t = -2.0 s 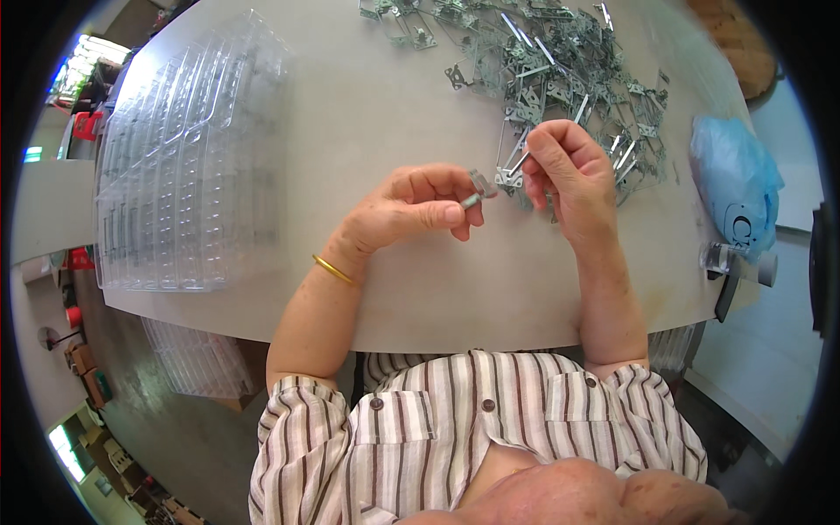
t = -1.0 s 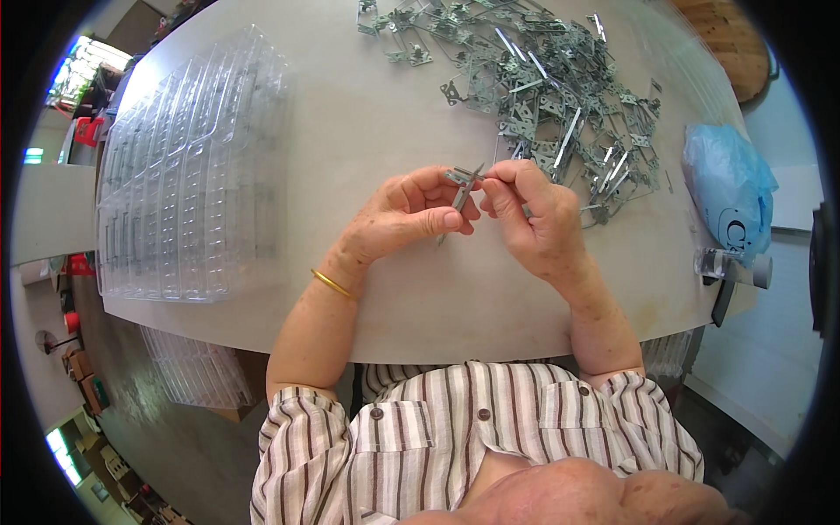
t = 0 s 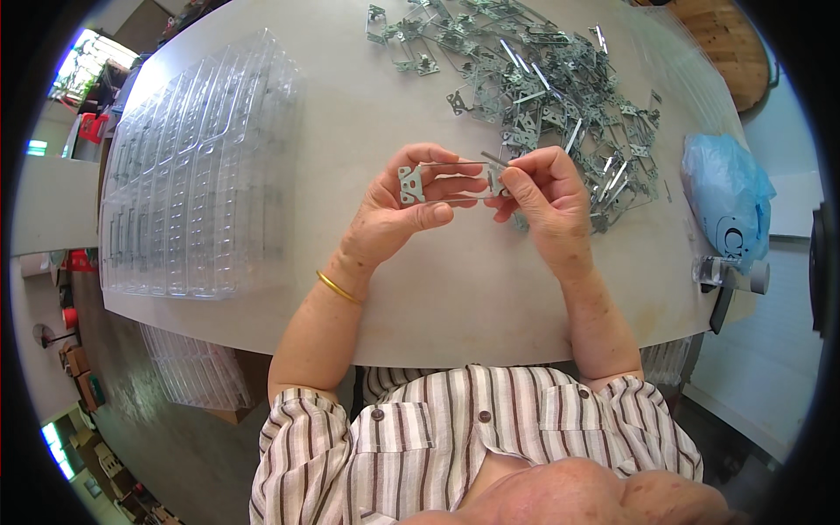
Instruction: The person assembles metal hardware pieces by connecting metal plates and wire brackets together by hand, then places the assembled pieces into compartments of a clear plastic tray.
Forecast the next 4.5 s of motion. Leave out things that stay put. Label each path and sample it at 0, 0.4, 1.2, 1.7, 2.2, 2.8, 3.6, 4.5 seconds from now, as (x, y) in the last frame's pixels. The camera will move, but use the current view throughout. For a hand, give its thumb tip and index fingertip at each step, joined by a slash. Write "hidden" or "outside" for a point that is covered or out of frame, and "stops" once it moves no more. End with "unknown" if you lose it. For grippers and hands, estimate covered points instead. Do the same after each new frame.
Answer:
metal bracket with end plates: (451, 181) (463, 209) (461, 192) (461, 196) (463, 198) (470, 199) (460, 200) (469, 207)
thin metal rod tool: (497, 161) (497, 177) (500, 168) (496, 171) (495, 171) (487, 175) (506, 168) (490, 171)
left hand: (448, 208)/(450, 154) (433, 180)/(456, 204) (445, 195)/(454, 207) (452, 203)/(457, 215) (457, 208)/(452, 220) (467, 224)/(456, 204) (453, 215)/(472, 176) (462, 233)/(476, 191)
right hand: (511, 173)/(513, 167) (513, 187)/(521, 175) (515, 176)/(525, 176) (506, 181)/(522, 182) (505, 181)/(518, 179) (497, 190)/(495, 172) (524, 177)/(528, 170) (507, 175)/(508, 185)

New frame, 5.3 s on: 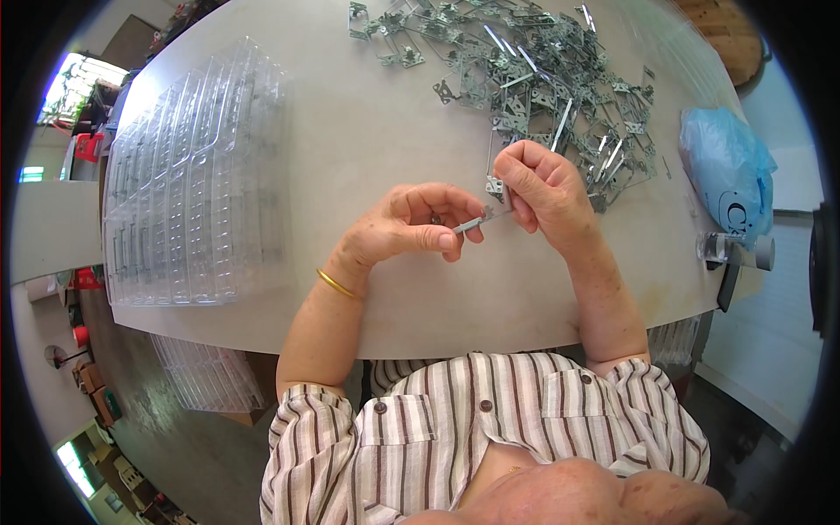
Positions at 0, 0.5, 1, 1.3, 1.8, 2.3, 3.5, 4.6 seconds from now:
metal bracket with end plates: (467, 223) (465, 218) (448, 189) (456, 193) (465, 183) (445, 164) (482, 167) (429, 162)
thin metal rod tool: (500, 168) (513, 174) (486, 164) (479, 170) (480, 164) (498, 149) hidden (485, 162)
left hand: (457, 245)/(478, 213) (450, 239)/(476, 209) (431, 197)/(464, 172) (445, 209)/(466, 173) (459, 210)/(467, 167) (454, 192)/(451, 148) (444, 180)/(450, 158) (419, 153)/(422, 151)
right hand: (502, 156)/(499, 175) (515, 143)/(512, 159) (502, 175)/(517, 169) (490, 185)/(507, 180) (498, 174)/(499, 187) (506, 167)/(507, 179) (521, 142)/(518, 147) (500, 168)/(504, 172)

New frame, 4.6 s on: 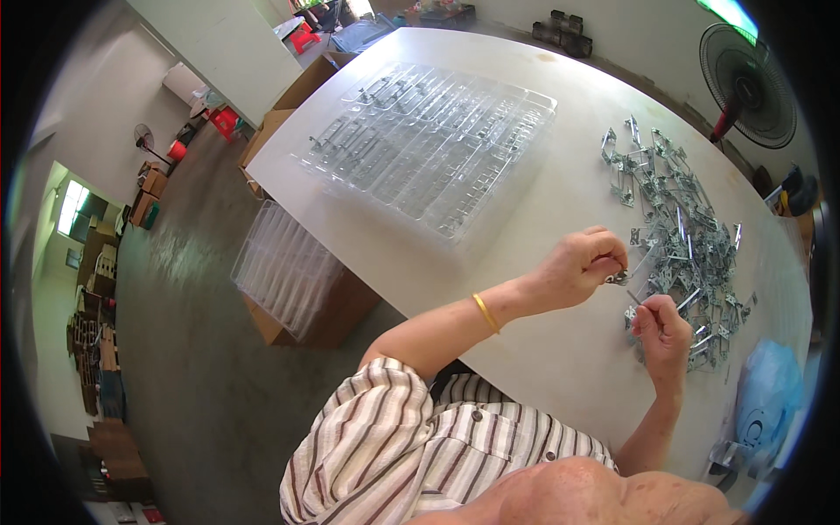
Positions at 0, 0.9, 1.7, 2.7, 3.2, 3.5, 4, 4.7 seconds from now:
metal bracket with end plates: (617, 273) (411, 96) (421, 108) hidden hidden hidden hidden hidden
metal bracket with end plates: (623, 184) (623, 184) (623, 184) (623, 184) (612, 177) (629, 194) (647, 262) (656, 269)
metal bracket with end plates: (612, 152) (612, 152) (612, 152) (612, 152) (612, 152) (612, 152) (612, 152) (590, 166)
left hand: (615, 264)/(618, 265) (407, 94)/(411, 95) (410, 102)/(416, 99) (605, 171)/(594, 172) (604, 168)/(597, 174) (621, 190)/(617, 192) (647, 264)/(644, 255) (590, 178)/(598, 172)
right hand: (641, 308)/(642, 311) (587, 344)/(583, 337) (550, 344)/(560, 339) (541, 359)/(548, 354) stops

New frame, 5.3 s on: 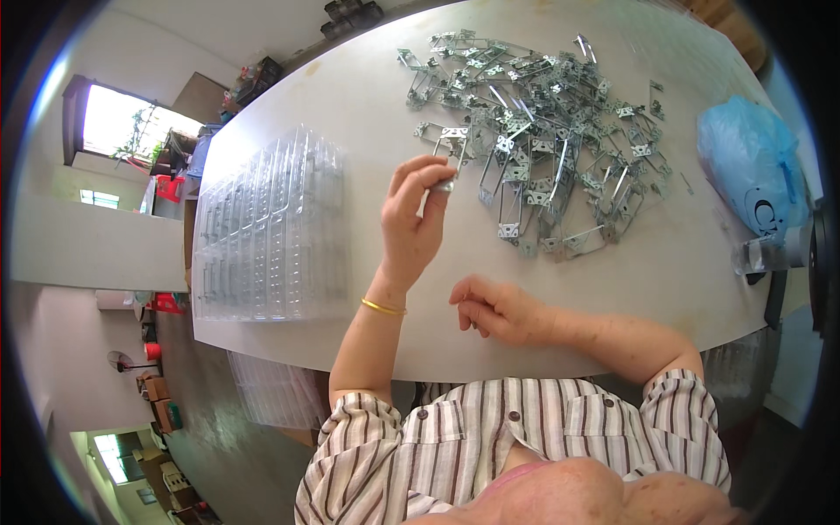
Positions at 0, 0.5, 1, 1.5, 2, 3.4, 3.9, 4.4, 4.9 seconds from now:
metal bracket with end plates: (448, 159) (481, 226) (469, 216) (449, 228) (452, 232) (454, 237) stops
left hand: (442, 186)/(449, 172) (469, 242)/(489, 233) (465, 250)/(449, 193) (433, 225)/(473, 218) (434, 215)/(474, 220) (437, 221)/(467, 233) (441, 224)/(472, 238) (432, 222)/(462, 234) (435, 223)/(465, 236)
right hand: (465, 310)/(457, 303) (510, 208)/(498, 210) (489, 231)/(494, 225) (478, 227)/(475, 219) (517, 135)/(504, 114) (645, 420)/(617, 505) (650, 370)/(616, 461) (568, 309)/(551, 367) (584, 373)/(587, 396)

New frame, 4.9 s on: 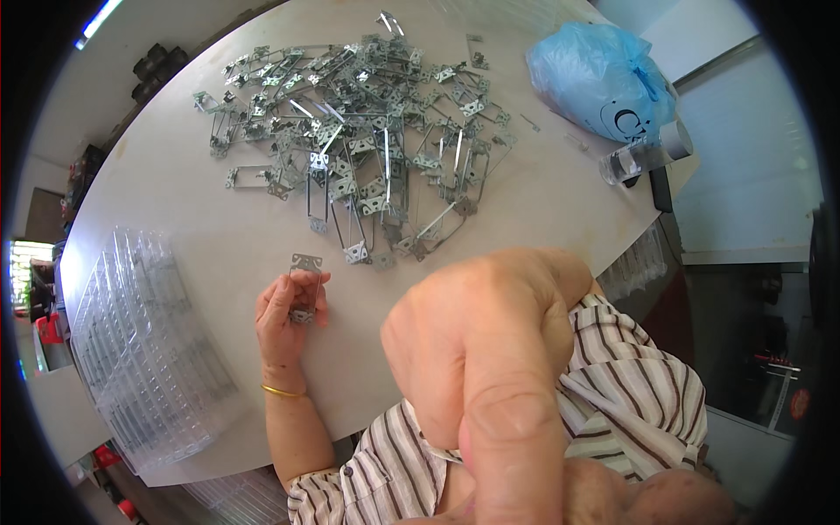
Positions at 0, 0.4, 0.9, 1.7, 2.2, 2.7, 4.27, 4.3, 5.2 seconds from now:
thin metal rod tool: hidden hidden hidden hidden hidden (284, 221) (290, 237) (286, 232) (299, 237)
metal bracket with end plates: (304, 289) (300, 292) (305, 287) (291, 269) (286, 269) (287, 269) (329, 279) (330, 279) (296, 272)
left hand: (278, 276)/(314, 275) (280, 276)/(316, 275) (277, 275)/(318, 271) (261, 262)/(306, 245) (256, 262)/(297, 241) (257, 265)/(298, 240) (333, 278)/(337, 258) (335, 280)/(341, 260) (282, 274)/(305, 251)
right hand: (510, 444)/(522, 438) (555, 458)/(564, 511) (522, 441)/(539, 409) (321, 187)/(319, 216) (300, 209)/(291, 209) (291, 222)/(290, 222) (301, 241)/(314, 243) (297, 238)/(311, 239) (311, 235)/(312, 229)

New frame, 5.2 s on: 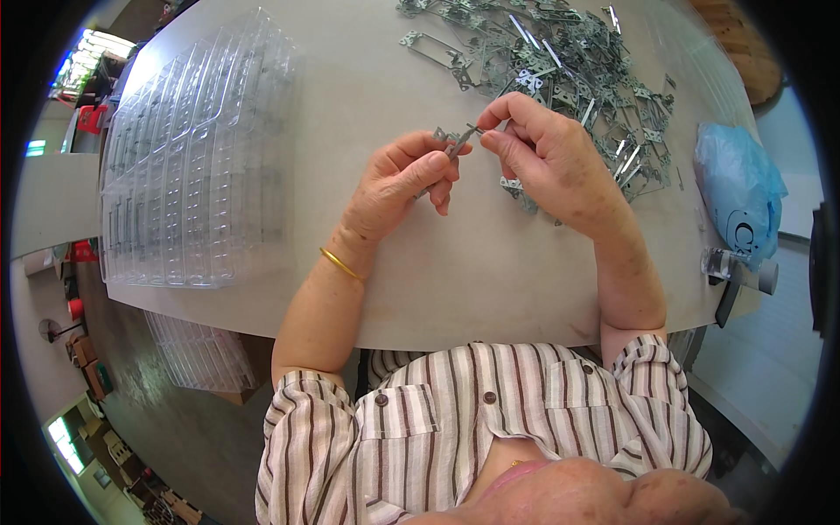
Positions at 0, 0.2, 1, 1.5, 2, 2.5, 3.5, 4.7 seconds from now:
metal bracket with end plates: (445, 159) (449, 165) (478, 202) (402, 130) (412, 122) (451, 156) (439, 156) (471, 180)
left hand: (433, 151)/(462, 146) (441, 162)/(469, 154) (471, 215)/(486, 194) (379, 132)/(422, 97) (384, 135)/(404, 86) (388, 141)/(444, 123) (424, 139)/(435, 156) (462, 182)/(472, 184)
right hand: (494, 135)/(492, 131) (493, 140)/(478, 134) (496, 127)/(503, 144) (464, 156)/(461, 158) (473, 120)/(468, 127) (507, 128)/(502, 127) (490, 137)/(489, 139) (482, 144)/(492, 160)

